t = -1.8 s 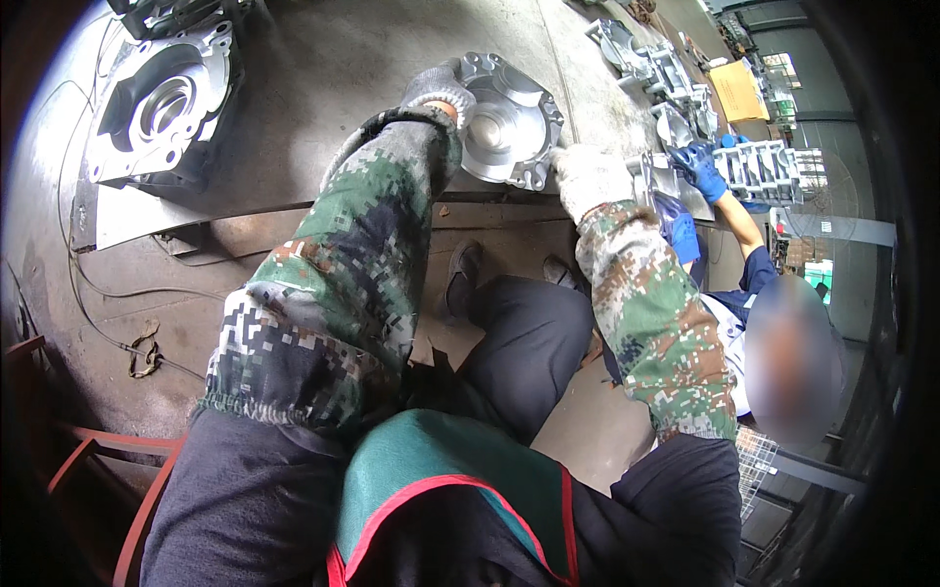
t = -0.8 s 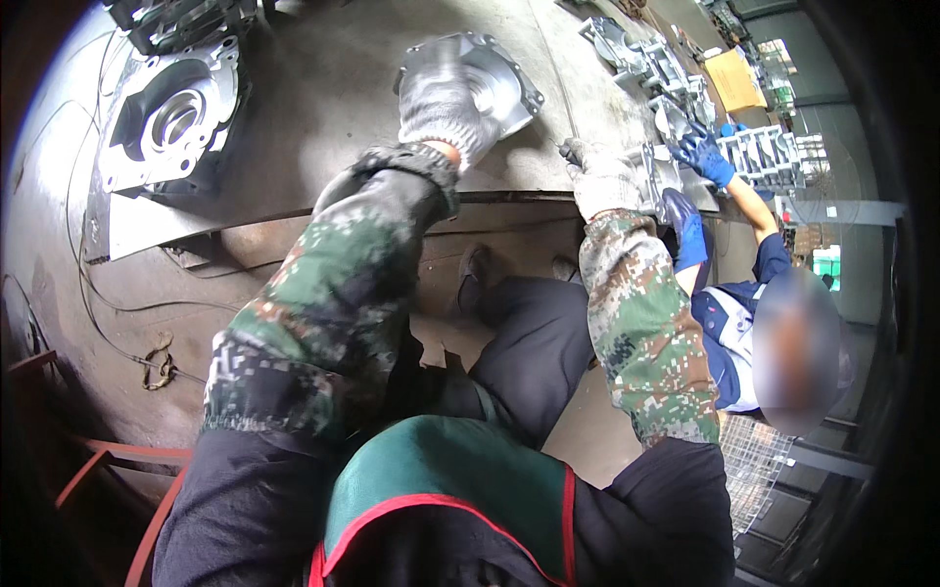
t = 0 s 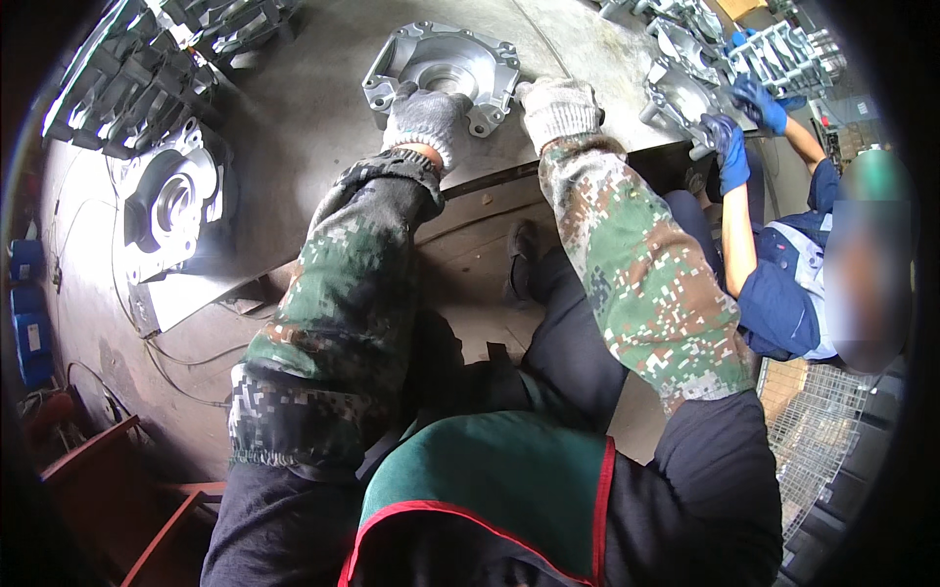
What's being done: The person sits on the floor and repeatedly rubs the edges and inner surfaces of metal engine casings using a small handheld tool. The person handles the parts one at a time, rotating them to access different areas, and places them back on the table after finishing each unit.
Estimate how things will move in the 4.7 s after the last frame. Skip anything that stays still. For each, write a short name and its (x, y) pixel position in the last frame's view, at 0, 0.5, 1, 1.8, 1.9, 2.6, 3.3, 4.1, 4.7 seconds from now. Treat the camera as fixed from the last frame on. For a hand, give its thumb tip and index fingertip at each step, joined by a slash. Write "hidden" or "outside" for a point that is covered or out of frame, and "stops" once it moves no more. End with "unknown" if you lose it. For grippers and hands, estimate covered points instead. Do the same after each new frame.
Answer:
silver metal engine casing: (442, 79) (467, 75) (448, 76) (440, 77) (445, 79) (147, 172) (150, 184) stops
small handheld deburring tool: (519, 95) (577, 50) (533, 79) (551, 141) (567, 177) (550, 156) (556, 134) (595, 158) (586, 144)
left hand: (491, 147)/(461, 114) (494, 149)/(473, 115) (479, 147)/(467, 115) (449, 123)/(443, 108) (449, 116)/(450, 110) (151, 209)/(153, 208) (334, 81)/outside outside outside
right hand: (521, 95)/(539, 98) (569, 69)/(579, 60) (543, 97)/(546, 84) (530, 131)/(519, 120) (562, 137)/(557, 123) (546, 123)/(545, 114) (569, 104)/(565, 100) (592, 130)/(589, 121) (579, 121)/(575, 116)

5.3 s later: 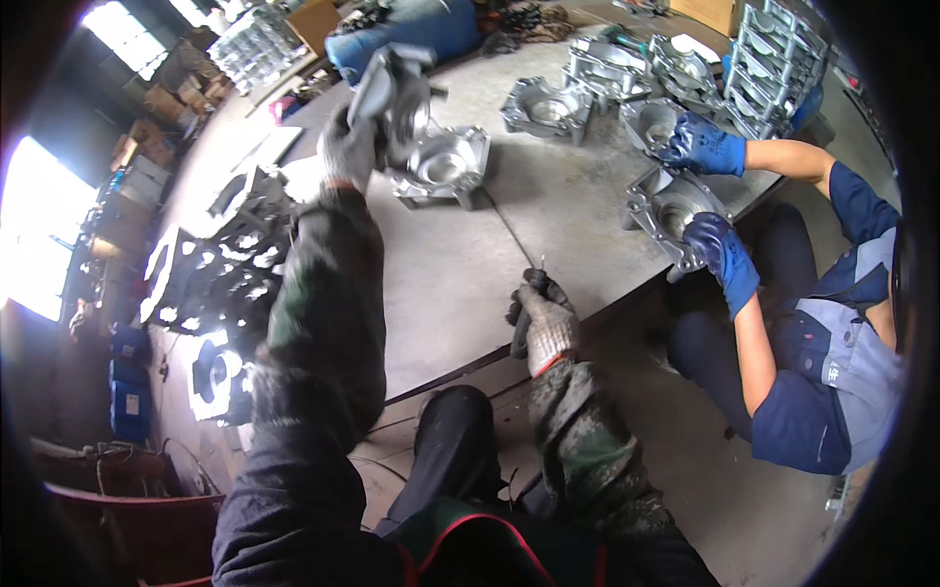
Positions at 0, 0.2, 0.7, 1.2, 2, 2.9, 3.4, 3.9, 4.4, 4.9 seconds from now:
silver metal engine casing: (394, 103) (379, 210) (395, 274) (363, 264) (377, 276) (417, 264) (412, 283) stops
silver metal engine casing: (442, 163) (440, 178) (440, 178) (447, 173) (471, 190) stops
small handheld deburring tool: (526, 314) (516, 311) (516, 297) (535, 294) (483, 269) (501, 247) (484, 277) (492, 265) (485, 267) (473, 301)
left hand: (370, 121)/(373, 107) (372, 236)/(369, 220) (441, 291)/(410, 246) (479, 193)/(469, 189) (400, 315)/(389, 300) (457, 302)/(439, 280) (426, 348)/(399, 302) (423, 339)/(409, 316) (424, 339)/(410, 317) (425, 330)/(409, 312)
right hand: (522, 285)/(522, 274) (516, 276)/(518, 269) (512, 262)/(514, 261) (539, 259)/(541, 254) (477, 283)/(484, 269) (482, 274)/(487, 273) (484, 292)/(492, 274) (491, 271)/(504, 263) (484, 256)/(504, 275) (484, 309)/(490, 299)

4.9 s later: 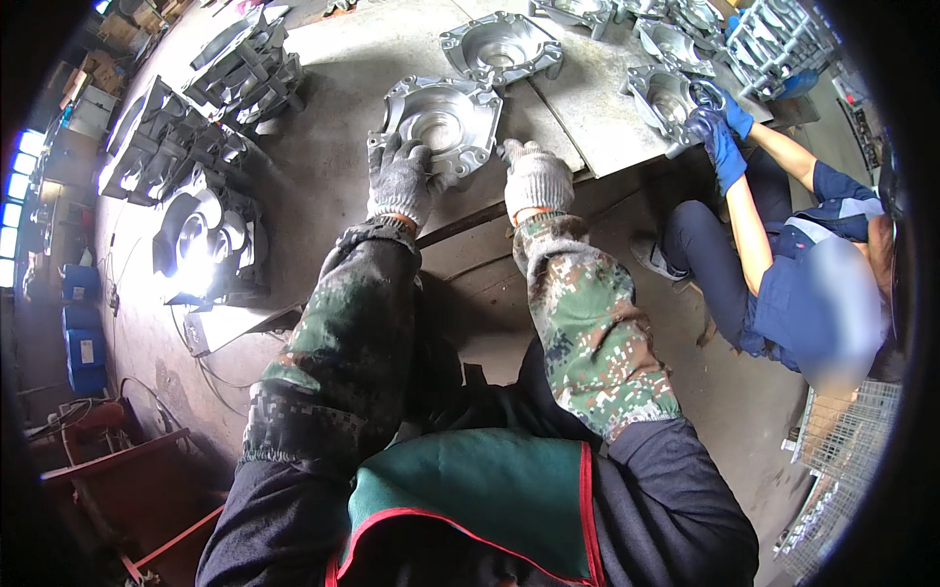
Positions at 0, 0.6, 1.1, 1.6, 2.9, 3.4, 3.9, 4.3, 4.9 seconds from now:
silver metal engine casing: (436, 129) (465, 126) (455, 126) (448, 129) (478, 135) (464, 139) (462, 141) (471, 136) (481, 133)
small handheld deburring tool: (504, 151) (538, 107) (525, 109) (521, 101) (527, 90) (495, 83) (495, 99) (496, 92) (525, 105)
left hand: (451, 176)/(434, 156) (484, 175)/(458, 151) (468, 176)/(445, 148) (485, 172)/(450, 146) (408, 136)/(353, 134) (411, 154)/(394, 129) (414, 151)/(398, 126) stops
right hand: (517, 158)/(520, 152) (544, 108)/(551, 103) (541, 100)/(547, 99) (535, 92)/(543, 89) (493, 97)/(505, 88) (493, 78)/(506, 72) (504, 80)/(514, 69) (490, 93)/(492, 77) (527, 106)/(527, 102)

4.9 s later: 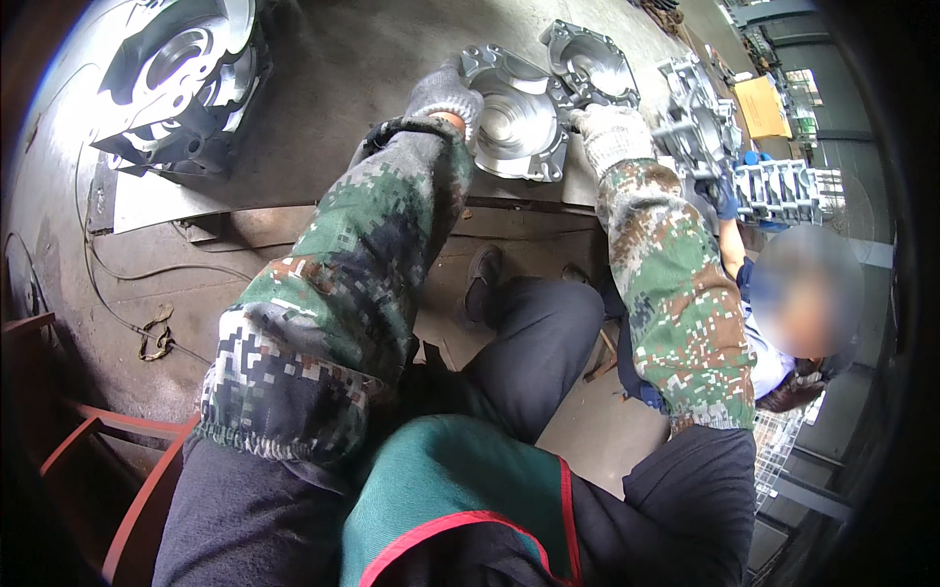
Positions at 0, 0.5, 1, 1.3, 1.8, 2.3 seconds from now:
silver metal engine casing: (510, 116) (495, 110) (497, 109) (482, 95) (463, 84) (472, 94)
small handheld deburring tool: (567, 117) (534, 157) (536, 156) (559, 143) (550, 123) (547, 115)
left hand: (454, 96)/(447, 64) (449, 93)/(441, 65) (452, 92)/(445, 61) (456, 100)/(415, 85) (474, 156)/(463, 121) (499, 165)/(479, 129)
right hand: (571, 121)/(567, 116) (545, 172)/(534, 152) (555, 162)/(548, 158) (567, 169)/(559, 153) (551, 131)/(547, 116) (548, 124)/(556, 110)

